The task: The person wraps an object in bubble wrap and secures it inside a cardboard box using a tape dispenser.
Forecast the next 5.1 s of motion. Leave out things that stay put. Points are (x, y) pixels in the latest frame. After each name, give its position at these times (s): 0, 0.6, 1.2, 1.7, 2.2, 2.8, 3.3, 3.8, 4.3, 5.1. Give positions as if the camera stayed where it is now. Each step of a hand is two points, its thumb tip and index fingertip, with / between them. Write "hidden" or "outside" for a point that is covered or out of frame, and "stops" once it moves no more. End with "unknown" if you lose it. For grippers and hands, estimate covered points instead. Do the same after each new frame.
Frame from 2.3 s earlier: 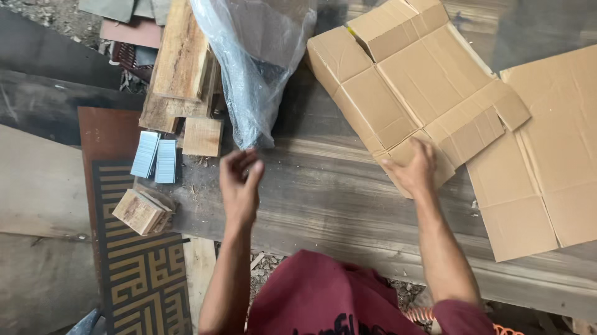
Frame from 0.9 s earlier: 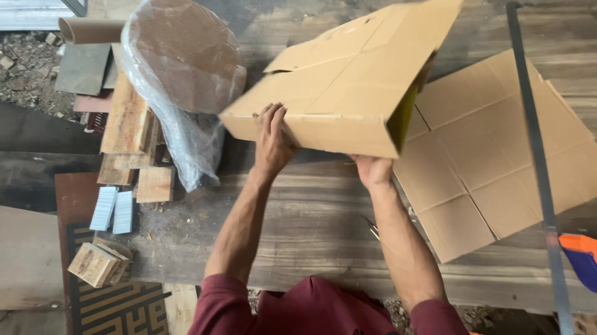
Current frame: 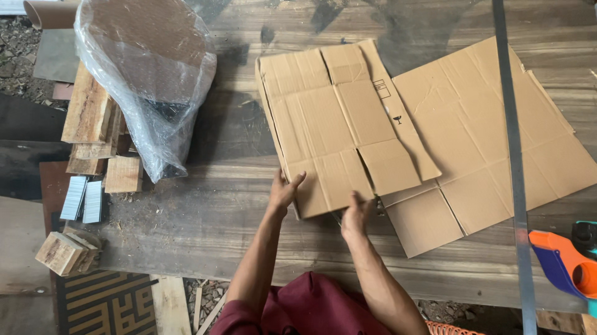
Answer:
folded brown cardboard box: (340, 126) (334, 119) (334, 119) (334, 119) (334, 119) (336, 120) (319, 115) (298, 99) (285, 118) (266, 130)
bubble-wrapped round object: (149, 74) (149, 74) (149, 73) (155, 73) (209, 62) (432, 58) (481, 85) (411, 123) (380, 129) (354, 129)
left hand: (309, 171)/(286, 166) (233, 163)/(207, 167) (168, 160)/(147, 160) (189, 166)/(179, 159) (254, 168)/(240, 162) (389, 205)/(368, 156) (332, 173)/(338, 158) (277, 163)/(278, 149) (311, 184)/(317, 166) (240, 156)/(223, 156)
right hand: (352, 188)/(358, 190) (301, 216)/(307, 219) (194, 158)/(207, 150) (172, 127)/(213, 124) (218, 83)/(239, 98) (441, 100)/(456, 94) (504, 140)/(514, 134) (451, 156)/(458, 147) (377, 133)/(379, 121) (348, 121)/(348, 110)

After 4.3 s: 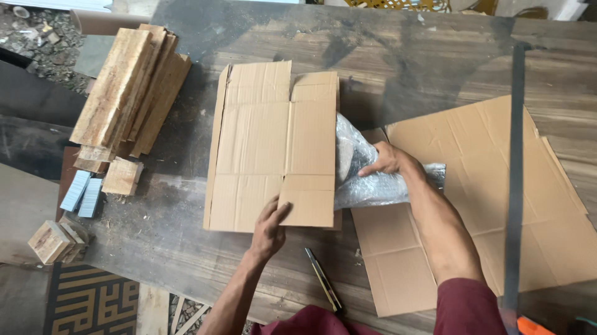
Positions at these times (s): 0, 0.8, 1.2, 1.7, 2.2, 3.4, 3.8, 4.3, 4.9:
folded brown cardboard box: (275, 147) (262, 153) (264, 152) (267, 146) (268, 145) (271, 137) (273, 136) (275, 137) (270, 138)
bubble-wrapped round object: (368, 172) (346, 167) (345, 162) (356, 140) (348, 135) stops
left hand: (284, 220)/(291, 203) (224, 179)/(211, 174) (221, 181)/(208, 176) (229, 190)/(199, 171) (229, 230)/(216, 220) (230, 205)/(227, 182) (228, 202)/(229, 181) (228, 204)/(231, 184) (233, 223)/(232, 189)
right hand: (362, 177)/(369, 165) (338, 159)/(342, 147) (319, 143)/(324, 138) (317, 138)/(320, 122) (252, 238)/(247, 197) (257, 204)/(251, 178) (275, 200)/(256, 182) (288, 190)/(265, 178) (268, 199)/(257, 177)

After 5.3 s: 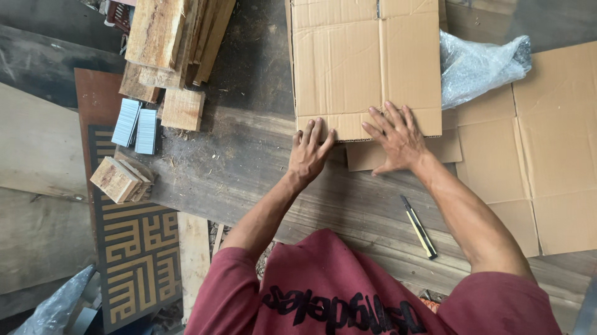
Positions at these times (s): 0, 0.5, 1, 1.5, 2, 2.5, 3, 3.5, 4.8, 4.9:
left hand: (328, 148)/(332, 131) (339, 146)/(336, 120) (339, 131)/(341, 119) (318, 144)/(268, 136) (320, 134)/(291, 131) (314, 133)/(283, 136) (327, 136)/(289, 140) (327, 136)/(293, 135) (530, 221)/(525, 189) (585, 253)/(590, 224)
right hand: (374, 171)/(360, 123) (382, 151)/(361, 129) (364, 142)/(362, 120) (360, 144)/(360, 117) (350, 143)/(356, 113) (341, 144)/(350, 111) (329, 146)/(351, 112) (334, 142)/(345, 111) (551, 210)/(594, 197) outside

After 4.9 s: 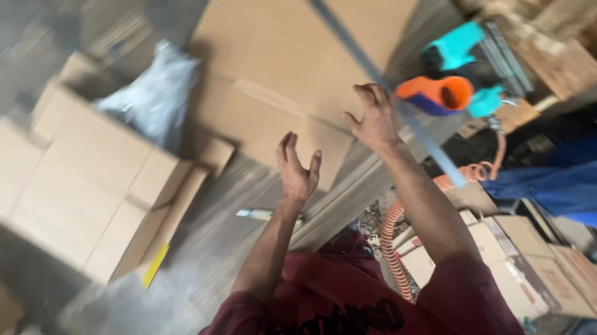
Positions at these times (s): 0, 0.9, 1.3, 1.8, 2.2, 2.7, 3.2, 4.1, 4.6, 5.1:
folded brown cardboard box: (89, 181) (89, 181) (89, 181) (89, 181) (89, 181) (89, 181) (89, 181) (95, 178) (62, 208) (70, 210)
orange and blue tape dispenser: (436, 95) (377, 117) (291, 125) (207, 172) (151, 215) (113, 220) (160, 250) (77, 262) (67, 256) (79, 257)
left hand: (318, 151)/(297, 135) (395, 96)/(384, 92) (291, 106)/(278, 118) (194, 222)/(179, 223) (162, 297)/(147, 299) (171, 290)/(170, 293) (156, 287)/(151, 289) (147, 266)/(139, 276) (93, 302)/(76, 299) (90, 310)/(93, 297)
right hand: (345, 115)/(355, 87) (422, 98)/(424, 84) (320, 111)/(319, 115) (169, 166)/(170, 179) (56, 262)/(81, 258) outside/(3, 303) outside outside outside outside

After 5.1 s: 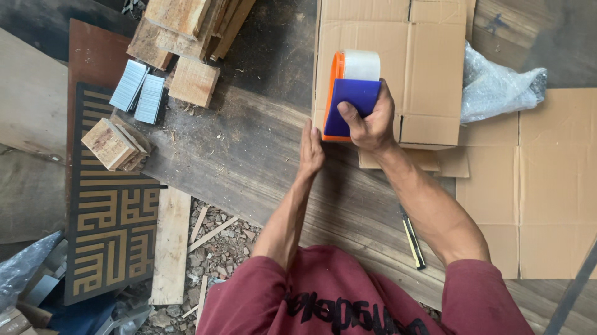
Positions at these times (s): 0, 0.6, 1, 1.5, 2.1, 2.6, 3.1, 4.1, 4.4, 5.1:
folded brown cardboard box: (392, 70) (389, 67) (391, 69) (391, 69) (390, 70) (389, 90) (386, 103) (385, 100) (385, 95) (386, 92)
orange and blue tape dispenser: (353, 96) (335, 69) (339, 68) (337, 68) (335, 66) (337, 95) (337, 122) (322, 76) (321, 72) (312, 33)
left hand: (316, 128)/(310, 118) (316, 133)/(309, 118) (348, 138)/(310, 121) (344, 137)/(309, 122) (344, 142)/(310, 128) (351, 148)/(309, 109) (353, 165)/(316, 129) (342, 140)/(313, 124) (341, 119)/(297, 81) (341, 120)/(299, 86)
right hand: (343, 101)/(355, 93) (325, 57)/(336, 52) (328, 58)/(339, 53) (328, 48)/(340, 50) (325, 44)/(336, 47) (325, 76)/(339, 78) (327, 109)/(340, 108) (307, 61)/(322, 59) (308, 54)/(325, 56) (298, 7)/(311, 11)

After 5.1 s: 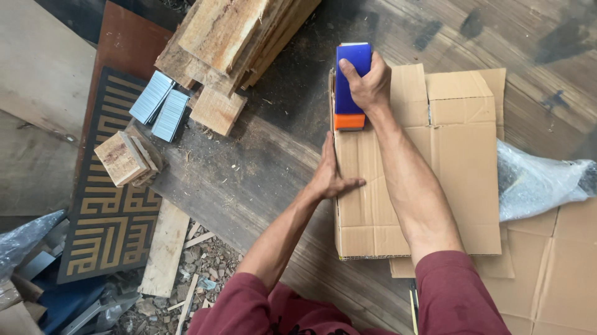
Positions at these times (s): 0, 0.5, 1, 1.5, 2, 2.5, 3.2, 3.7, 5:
folded brown cardboard box: (420, 163) (418, 162) (417, 158) (419, 162) (419, 163) (419, 164) (414, 165) (424, 171) (421, 180)
orange and blue tape dispenser: (352, 87) (352, 83) (349, 54) (352, 59) (343, 59) (347, 57) (402, 48) (419, 147) (302, 208)
left hand: (365, 182)/(326, 133) (364, 135)/(325, 94) (363, 133)/(325, 95) (345, 113)/(336, 104) (344, 112)/(343, 108) (343, 113)/(342, 113) (348, 105)/(335, 85) (370, 148)/(361, 114) (280, 201)/(281, 195)
right hand: (342, 60)/(355, 63) (342, 61)/(356, 59) (337, 33)/(351, 35) (331, 65)/(360, 63) (319, 79)/(350, 73) (325, 78)/(355, 70) (367, 63)/(404, 60) (393, 152)/(418, 142) (291, 240)/(295, 225)

